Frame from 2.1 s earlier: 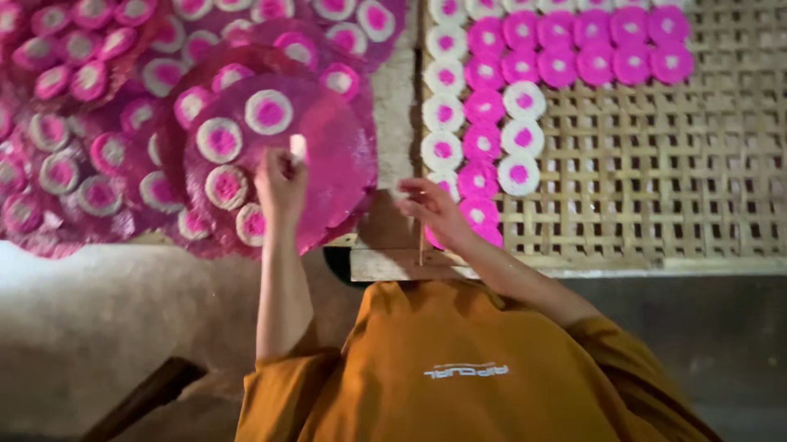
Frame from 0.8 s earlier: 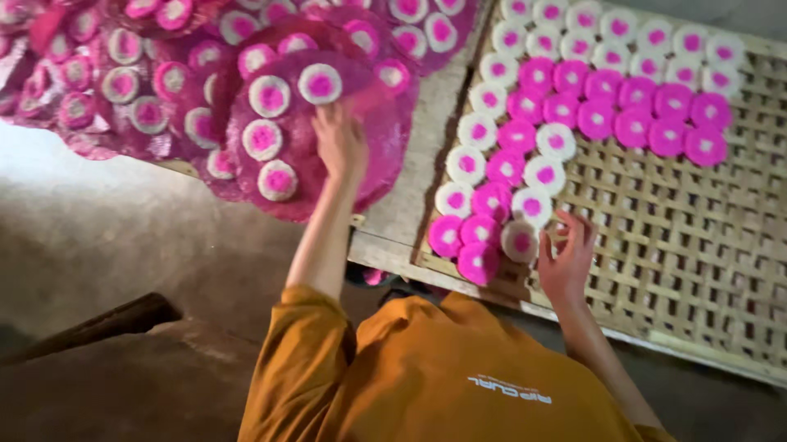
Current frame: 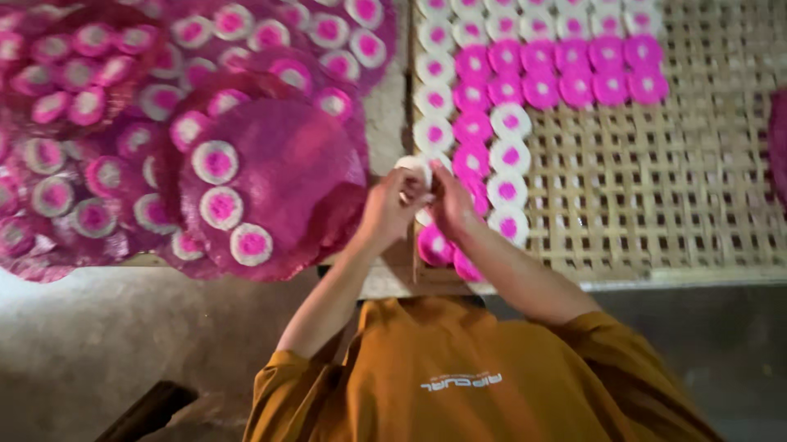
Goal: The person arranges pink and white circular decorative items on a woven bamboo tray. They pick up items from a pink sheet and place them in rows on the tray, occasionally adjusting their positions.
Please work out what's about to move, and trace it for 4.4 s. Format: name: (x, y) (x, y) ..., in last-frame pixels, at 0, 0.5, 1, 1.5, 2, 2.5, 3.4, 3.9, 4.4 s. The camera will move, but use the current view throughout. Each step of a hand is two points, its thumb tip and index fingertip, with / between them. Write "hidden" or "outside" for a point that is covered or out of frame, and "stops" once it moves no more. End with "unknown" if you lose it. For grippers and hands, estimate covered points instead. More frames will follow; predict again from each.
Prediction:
white disc with pink center: (414, 171) (506, 265) (477, 258) (486, 272) stops
white disc with pink center: (215, 162) (215, 162) (215, 162) (215, 162) (333, 150) (516, 138) (526, 141) stops
white disc with pink center: (251, 244) (251, 244) (251, 244) (251, 244) (251, 244) (251, 244) (244, 258) (239, 267) (472, 187)
left hand: (414, 185)/(409, 171) (493, 261)/(490, 253) (442, 248)/(436, 230) (196, 173)/(178, 178) (343, 164)/(331, 155) (497, 135)/(496, 125) (237, 219)/(220, 210) (254, 249)/(244, 254) (463, 175)/(463, 166)
right hand: (436, 166)/(418, 167) (513, 263)/(513, 245) (489, 259)/(493, 232) (414, 260)/(407, 239) (398, 166)/(381, 158) (520, 146)/(518, 131) (450, 172)/(449, 149) (339, 247)/(329, 238) (482, 185)/(476, 172)

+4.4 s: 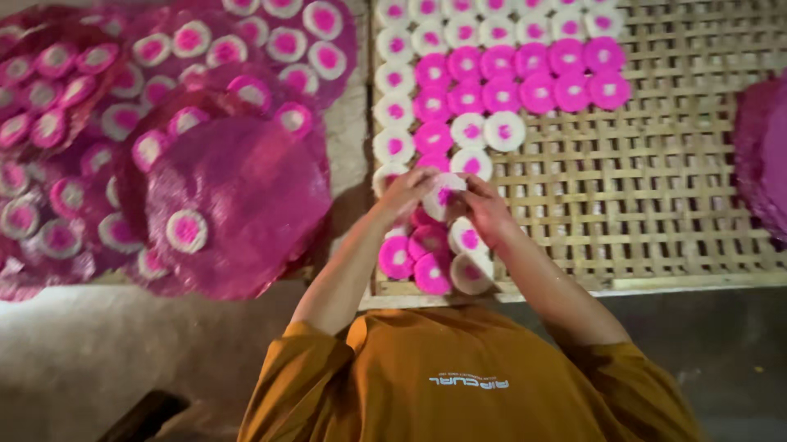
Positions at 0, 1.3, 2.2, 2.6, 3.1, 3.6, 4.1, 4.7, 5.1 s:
white disc with pink center: (187, 230) (199, 224) (486, 199) (487, 198) (459, 212) stops
white disc with pink center: (444, 195) (463, 178) stops
round pink plastic sheet: (239, 206) (239, 206) (239, 206) (239, 206) (214, 215) (435, 95) outside (730, 177) (730, 177)
round dark pink plastic sheet: (178, 104) (178, 104) (178, 104) (178, 104) (178, 104) (178, 104) (178, 104) (178, 104) (183, 194)
left hand: (439, 183)/(440, 175) (218, 234)/(201, 228) (473, 201)/(469, 190) (468, 202)/(461, 187) (305, 282)/(296, 271) (337, 249)/(335, 238) (541, 251)/(546, 233) (279, 222)/(272, 215) (168, 248)/(130, 258)
right hand: (458, 193)/(452, 180) (434, 183)/(437, 164) (490, 201)/(497, 186) (493, 196)/(502, 175) (295, 167)/(299, 148) (532, 57)/(546, 47) outside (489, 183)/(491, 167) (253, 155)/(257, 142)

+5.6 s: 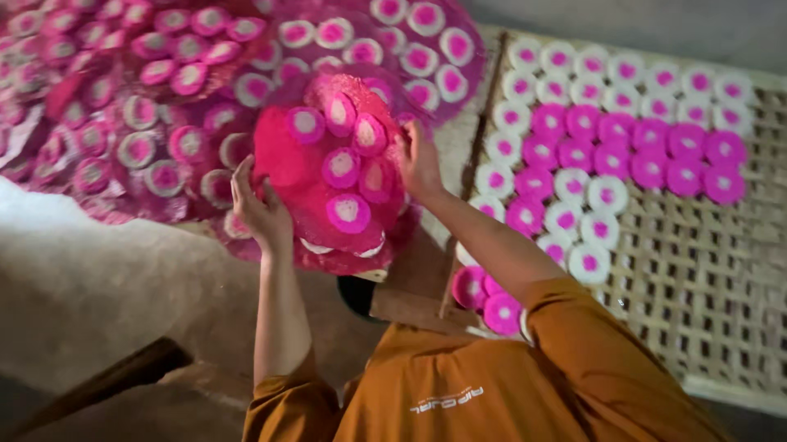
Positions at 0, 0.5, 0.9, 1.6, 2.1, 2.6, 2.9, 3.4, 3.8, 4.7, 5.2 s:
round dark pink plastic sheet: (332, 162) (480, 215) (497, 203) stops
pink disc with white center: (305, 124) (478, 158) (493, 148) stops
pink disc with white center: (339, 113) (518, 172) (535, 162) stops
pink disc with white center: (341, 167) (479, 212) (483, 208) (492, 199) (492, 199) (492, 199) (492, 199) (492, 199) (485, 195) (603, 218) (619, 200)
pink disc with white center: (368, 134) (519, 209) (518, 196) (583, 293) (597, 287) (615, 293) stops
pink disc with white center: (375, 178) (518, 251) (548, 244) (548, 244) (548, 244) (540, 247) (585, 304) (588, 319) (581, 316) (564, 328) (564, 328)
pink disc with white center: (348, 212) (457, 254) (459, 251) (462, 245) stops
left hand: (268, 178)/(252, 161) (437, 197)/(435, 176) (504, 193)/(497, 179) (565, 286)/(564, 269) (529, 253)/(530, 243) (503, 248)/(505, 234) (561, 297)/(558, 277) (558, 314)/(560, 308) (482, 221)/(478, 208) (591, 204)/(588, 193) (606, 185)/(606, 179)
right hand: (400, 140)/(406, 131) (568, 256)/(581, 244) (588, 270)/(591, 260) (575, 291)/(573, 271) (585, 284)/(606, 259) (559, 275)/(547, 267) (575, 293)/(563, 283) (571, 319)/(574, 295) (575, 314)/(591, 289) (610, 222)/(603, 210) (620, 198)/(631, 185)

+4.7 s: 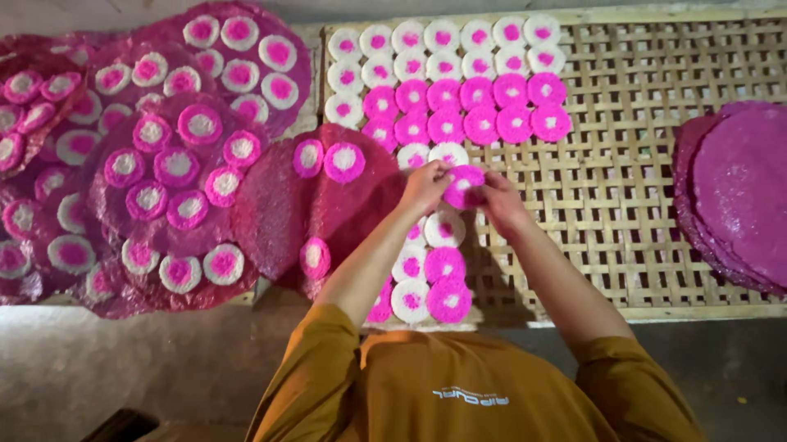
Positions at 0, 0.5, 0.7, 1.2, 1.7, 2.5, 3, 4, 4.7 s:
pink disc with white center: (309, 157) (309, 157) (309, 157) (309, 157) (309, 157) (309, 157) (306, 162) (542, 155) (549, 163)
pink disc with white center: (344, 161) (344, 161) (344, 161) (356, 157) (498, 166) (503, 163) (514, 165) stops
pink disc with white center: (465, 187) (481, 163) stops
left hand: (453, 176)/(450, 166) (465, 153)/(465, 148) (404, 142)/(404, 130) (369, 165)/(361, 161) (483, 165)/(480, 158) (324, 154)/(301, 141) (319, 161)/(305, 162) (527, 149)/(526, 142) (266, 252)/(254, 244)
right hand: (476, 188)/(469, 178) (483, 161)/(490, 146) (493, 155)/(508, 133) (423, 183)/(420, 175) (504, 171)/(503, 155) (501, 170)/(513, 150) (431, 198)/(433, 179) (548, 153)/(555, 139) (483, 203)/(488, 188)

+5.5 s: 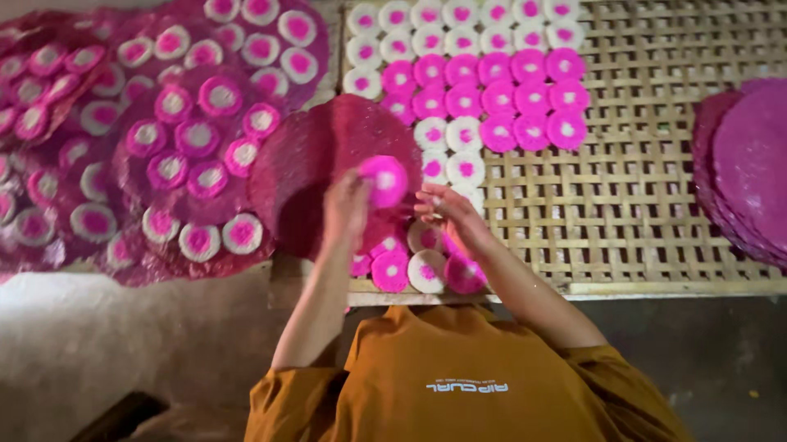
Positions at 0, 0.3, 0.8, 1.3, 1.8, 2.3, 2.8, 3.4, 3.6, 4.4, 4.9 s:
round dark pink plastic sheet: (334, 182) (334, 182) (334, 182) (319, 188) (561, 92) (767, 172) (719, 177) stops
round pink plastic sheet: (197, 141) (197, 141) (197, 141) (197, 141) (197, 141) (197, 141) (197, 141) (201, 140) (204, 137) (362, 190) (324, 189)
pink disc with white center: (382, 180) (499, 168) (493, 161) (461, 170) stops
pink disc with white center: (220, 96) (220, 96) (220, 96) (220, 96) (220, 96) (220, 96) (220, 96) (211, 90) (218, 89) (403, 169) (379, 164)
pink disc with white center: (261, 120) (261, 120) (261, 120) (261, 120) (261, 120) (261, 120) (261, 120) (263, 111) (270, 111) (421, 213) (373, 214)
pink disc with white center: (173, 103) (173, 103) (173, 103) (173, 103) (173, 103) hidden hidden (166, 98) (173, 97) (366, 140) (326, 142)
pink disc with white center: (243, 156) (243, 156) (243, 156) (243, 156) (243, 156) (243, 156) (243, 156) (243, 147) (247, 147) (374, 231) (352, 231)
pink disc with white center: (207, 178) (207, 178) (207, 178) (207, 178) (207, 178) (207, 178) (207, 178) (209, 170) (213, 169) (335, 220) (296, 219)
pink disc with white center: (167, 169) (167, 169) (167, 169) (167, 169) (167, 169) (167, 169) (167, 169) (163, 164) (169, 161) (318, 184) (281, 185)
pink disc with white center: (146, 136) (146, 136) (146, 136) (146, 136) (146, 136) hidden hidden (137, 133) (143, 131) (323, 145) (289, 145)
pink disc with white center: (197, 138) (197, 138) (197, 138) (197, 138) (197, 138) (197, 138) (197, 138) (190, 131) (193, 128) (356, 178) (319, 179)
left hand: (367, 183)/(369, 171) (481, 168)/(479, 158) (471, 168)/(468, 152) (343, 261)/(339, 246) (439, 226)/(440, 210) (615, 229)/(617, 214) (386, 236)/(383, 220) (166, 197)/(155, 196) (155, 179)/(131, 179) (295, 180)/(293, 161) (380, 169)/(367, 150)
right hand: (438, 202)/(429, 192) (504, 172)/(499, 164) (495, 164)/(502, 147) (379, 136)/(387, 128) (673, 69)/(678, 61) outside (670, 133)/(685, 124) (289, 108)/(296, 97) (281, 100)/(289, 91) (459, 238)/(457, 231) (462, 214)/(457, 214)

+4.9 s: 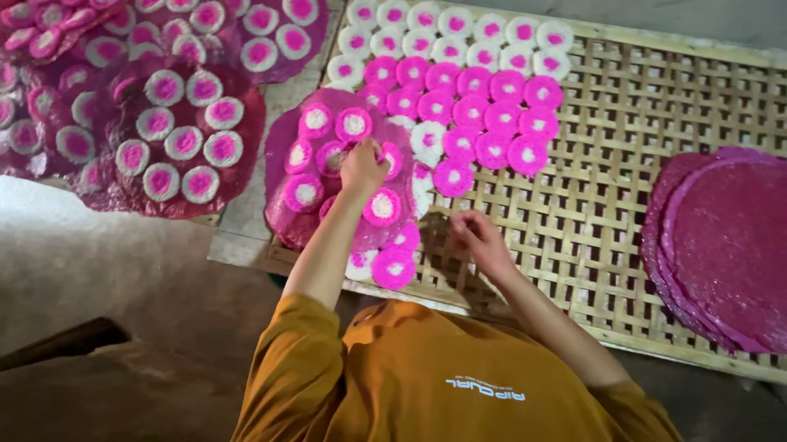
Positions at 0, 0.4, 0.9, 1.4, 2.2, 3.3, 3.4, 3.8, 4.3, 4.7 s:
pink disc with white center: (386, 160) (457, 197) (467, 183) (465, 184) hidden (471, 176) stops
pink disc with white center: (381, 206) (381, 206) (381, 206) (375, 216) (505, 185) stops
pink disc with white center: (354, 124) (354, 124) (354, 124) (354, 124) (354, 124) (433, 186) (440, 198) (438, 211) stops
pink disc with white center: (339, 216) (320, 212) (320, 212) (320, 212) (320, 212) (320, 212) (320, 212) (320, 212) (330, 210) (380, 237)
left hand: (387, 165)/(378, 143) (450, 187)/(441, 170) (454, 185)/(452, 175) (366, 213)/(361, 201) (491, 185)/(490, 175) (435, 192)/(429, 173) (439, 197)/(433, 178) (425, 209)/(426, 197) (340, 213)/(337, 191) (392, 246)/(390, 233)
right hand: (457, 226)/(452, 225) (469, 189)/(461, 183) (477, 186)/(482, 169) (468, 185)/(473, 174) (511, 189)/(520, 176) (454, 180)/(445, 181) (455, 199)/(450, 196) (447, 216)/(451, 194) (456, 217)/(462, 195) (418, 246)/(401, 247)

